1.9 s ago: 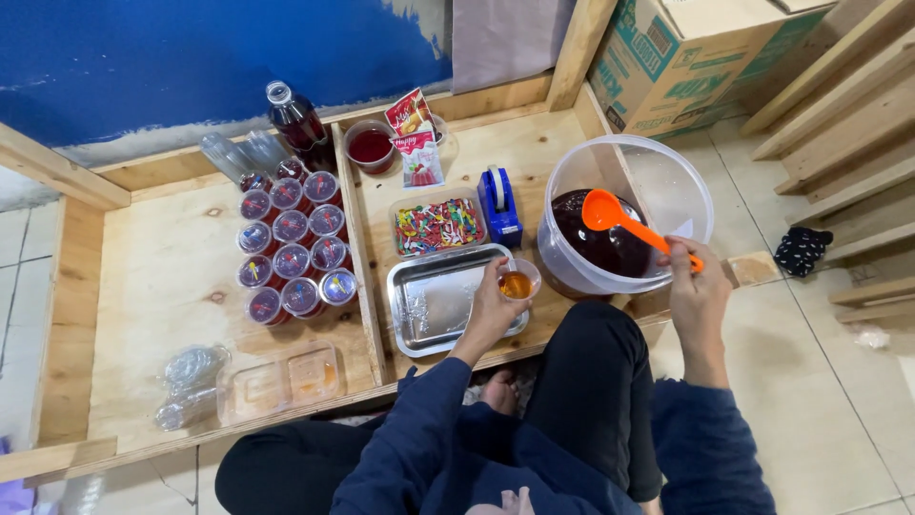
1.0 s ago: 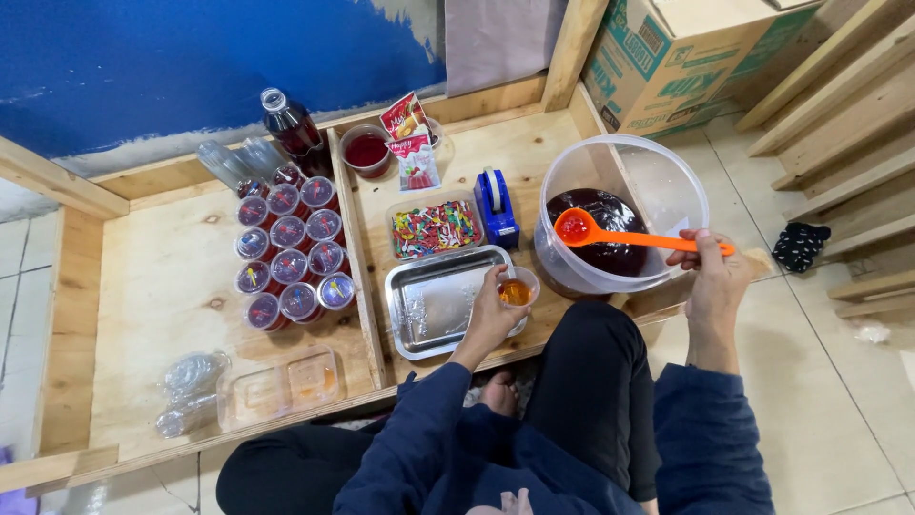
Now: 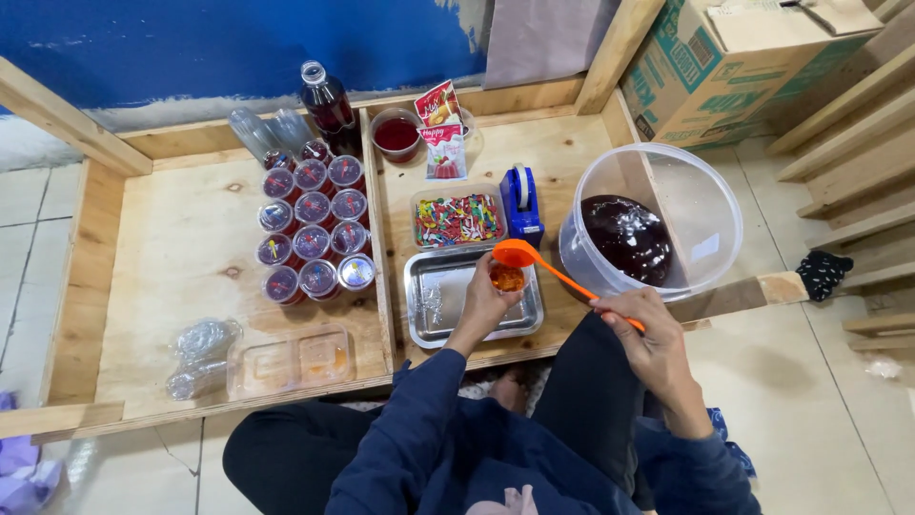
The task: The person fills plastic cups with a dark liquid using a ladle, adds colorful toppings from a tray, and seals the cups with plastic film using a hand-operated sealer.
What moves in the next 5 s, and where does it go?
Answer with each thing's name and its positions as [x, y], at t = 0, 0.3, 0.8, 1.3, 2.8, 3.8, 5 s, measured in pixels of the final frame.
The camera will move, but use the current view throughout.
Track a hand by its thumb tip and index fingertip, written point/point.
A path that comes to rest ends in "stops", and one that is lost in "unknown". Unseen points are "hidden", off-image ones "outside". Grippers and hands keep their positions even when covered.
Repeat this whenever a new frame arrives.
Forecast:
orange plastic ladle: [555, 273] [576, 274] [634, 244] [637, 251] [554, 278] [615, 251] [596, 256]
right hand: [601, 310]/[593, 300] [638, 310]/[625, 300] [665, 240]/[661, 242] [701, 245]/[684, 244] [605, 323]/[593, 316] [641, 240]/[638, 243] [676, 252]/[666, 254]

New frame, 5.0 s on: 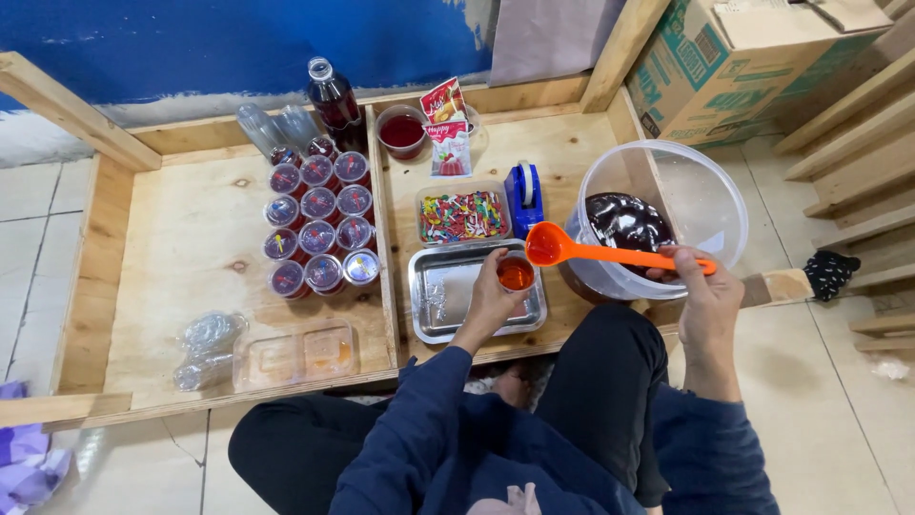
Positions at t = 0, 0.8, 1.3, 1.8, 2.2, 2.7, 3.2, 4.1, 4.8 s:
orange plastic ladle: [600, 253] [565, 263] [550, 279] [541, 275] [523, 291] [518, 285] stops
small clear plastic cup with red liquid: [515, 273] [502, 273] [502, 275] [477, 286] [454, 295] [454, 312] [447, 297] [450, 281] [426, 285]
left hand: [530, 295]/[507, 250] [518, 295]/[492, 252] [520, 293]/[495, 250] [492, 304]/[465, 265] [470, 314]/[440, 278] [468, 330]/[441, 294] [455, 312]/[432, 278] [445, 298]/[432, 266] [371, 310]/[367, 289]
right hand: [681, 249]/[670, 251] [631, 294]/[621, 287] [607, 324]/[600, 316] [561, 298]/[558, 292] [523, 345]/[528, 326] [478, 313]/[475, 303] [462, 300]/[463, 289] [465, 285]/[465, 274] [414, 276]/[410, 266]

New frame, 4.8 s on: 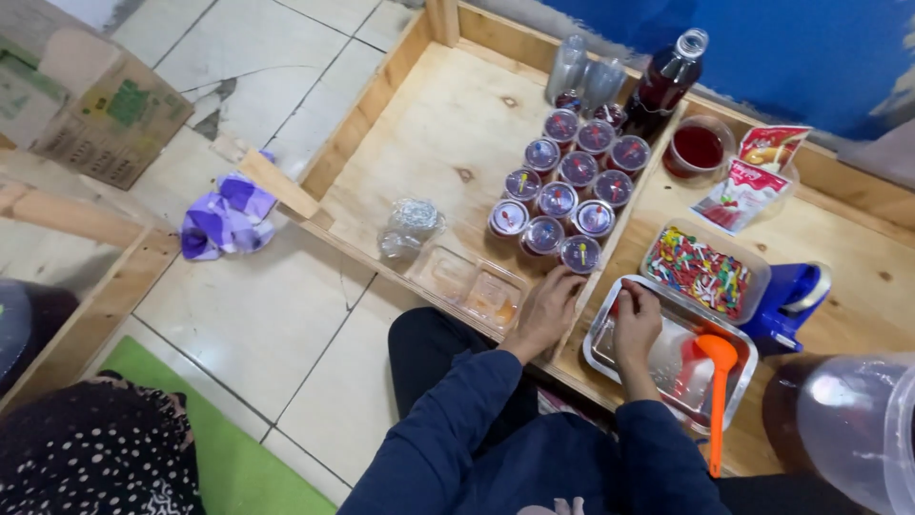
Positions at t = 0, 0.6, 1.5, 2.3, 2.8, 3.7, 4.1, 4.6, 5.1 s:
empty clear cup with hinged lid: hidden hidden hidden hidden hidden [405, 242] [414, 239] [415, 238] [489, 264]
left hand: [573, 297]/[585, 278] [410, 276]/[364, 250] [393, 262]/[373, 248] [393, 261]/[380, 243] [402, 265]/[385, 240] [415, 261]/[389, 229] [426, 260]/[401, 236] [425, 259]/[394, 240] [412, 266]/[388, 233]
right hand: [625, 292]/[628, 281] [442, 266]/[434, 259] [378, 256]/[371, 248] [396, 262]/[389, 235] [406, 263]/[396, 235] [411, 256]/[405, 224] [408, 250]/[417, 226] [409, 245]/[413, 218] [503, 263]/[504, 243]

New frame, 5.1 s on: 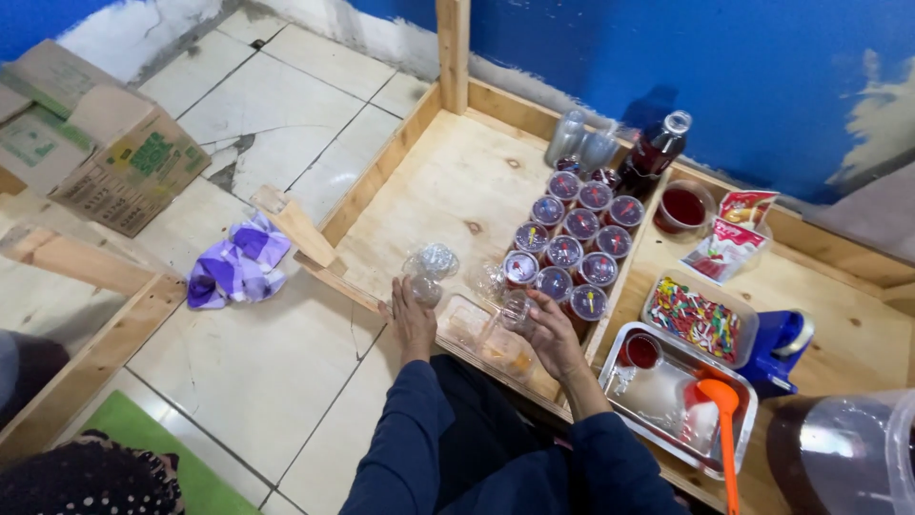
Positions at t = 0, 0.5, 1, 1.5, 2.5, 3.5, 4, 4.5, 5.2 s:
empty clear cup with hinged lid: [515, 308] [622, 376] [693, 422] [698, 441] [651, 437] [632, 423] [575, 408] [547, 408] [613, 437]
empty clear cup with hinged lid: hidden hidden hidden hidden [665, 454] [668, 457] [592, 388] [561, 353] [556, 325]
left hand: [427, 310]/[406, 278] [515, 334]/[514, 318] [678, 430]/[677, 421] [692, 447]/[688, 443] [662, 413]/[626, 368] [617, 394]/[578, 357] [559, 381]/[518, 354] [533, 379]/[489, 357] [623, 407]/[576, 367]
right hand: [530, 307]/[527, 288] [630, 386]/[637, 359] [682, 442]/[703, 407] [684, 457]/[707, 428] [654, 472]/[667, 441] [694, 441]/[685, 426] [609, 377]/[605, 369] [583, 361]/[592, 345] [621, 435]/[620, 410]

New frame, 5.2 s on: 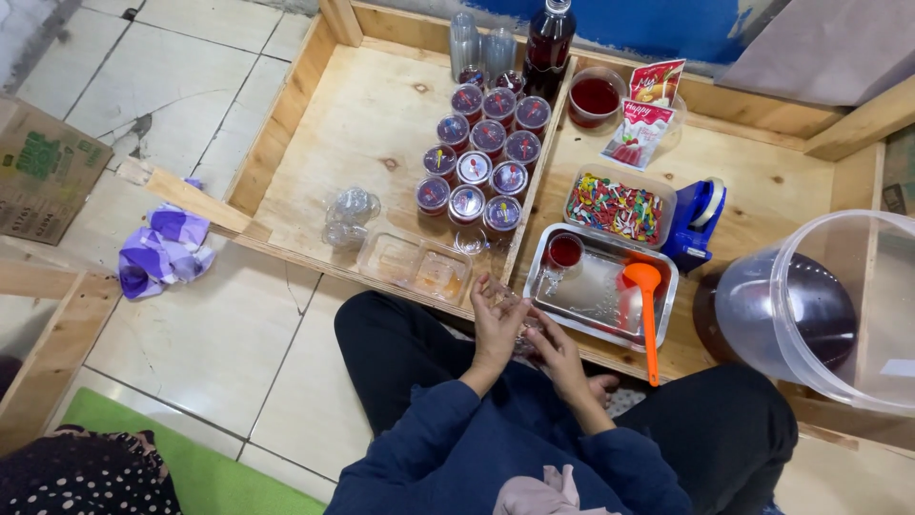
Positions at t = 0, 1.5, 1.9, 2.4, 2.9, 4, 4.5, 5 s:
orange plastic ladle: [648, 309] [650, 296] [743, 308] [858, 317] [812, 296] hidden [775, 275] [775, 306]
empty clear cup with hinged lid: [523, 332] [550, 335] [581, 331] [627, 332] [631, 338] [618, 339] [609, 336] [608, 338]
left hand: [529, 302]/[485, 274] [555, 339]/[550, 313] [580, 341]/[577, 310] [629, 363]/[625, 311] [631, 373]/[631, 315] [618, 365]/[612, 318] [610, 364]/[603, 319] [615, 365]/[603, 323]
right hand: [527, 327]/[530, 305] [634, 342]/[647, 316] [753, 381]/[755, 358] [876, 348]/[869, 340] [810, 313]/[797, 302] [793, 319]/[789, 317] [783, 287]/[780, 283] [789, 318]/[776, 314]

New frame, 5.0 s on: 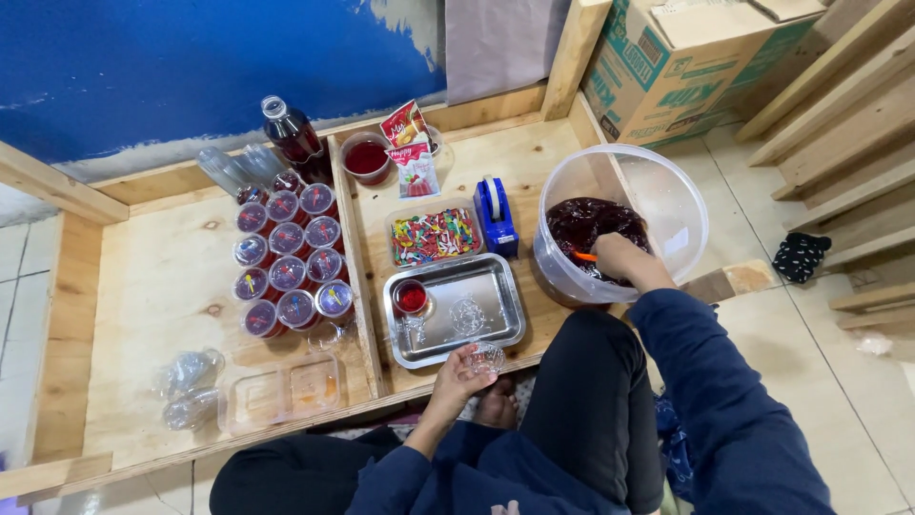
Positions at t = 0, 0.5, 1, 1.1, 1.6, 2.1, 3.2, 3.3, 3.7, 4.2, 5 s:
orange plastic ladle: [585, 256] [620, 245] [581, 261] [583, 263] [595, 272] [607, 281] [572, 243] [573, 232] [595, 233] [604, 244] [626, 245]
empty clear cup with hinged lid: [485, 358] [475, 362] [477, 362] [478, 363] [479, 367] [508, 307] [520, 287] [520, 286] [515, 291] [510, 296] [506, 288]
left hand: [499, 379]/[477, 345] [490, 380]/[467, 348] [489, 382]/[468, 350] [490, 382]/[469, 350] [493, 390]/[470, 349] [520, 330]/[495, 293] [534, 309]/[508, 269] [532, 309]/[506, 269] [528, 314]/[503, 274] [522, 320]/[498, 281] [520, 309]/[498, 274]
right hand: [601, 258]/[595, 258] [634, 244]/[637, 241] [593, 262]/[593, 263] [582, 266]/[582, 264] [609, 228]/[609, 228] [605, 269]/[603, 271] [587, 249]/[575, 241] [592, 239]/[585, 228] [614, 241]/[615, 234] [627, 247]/[626, 242] [700, 248]/[693, 241]

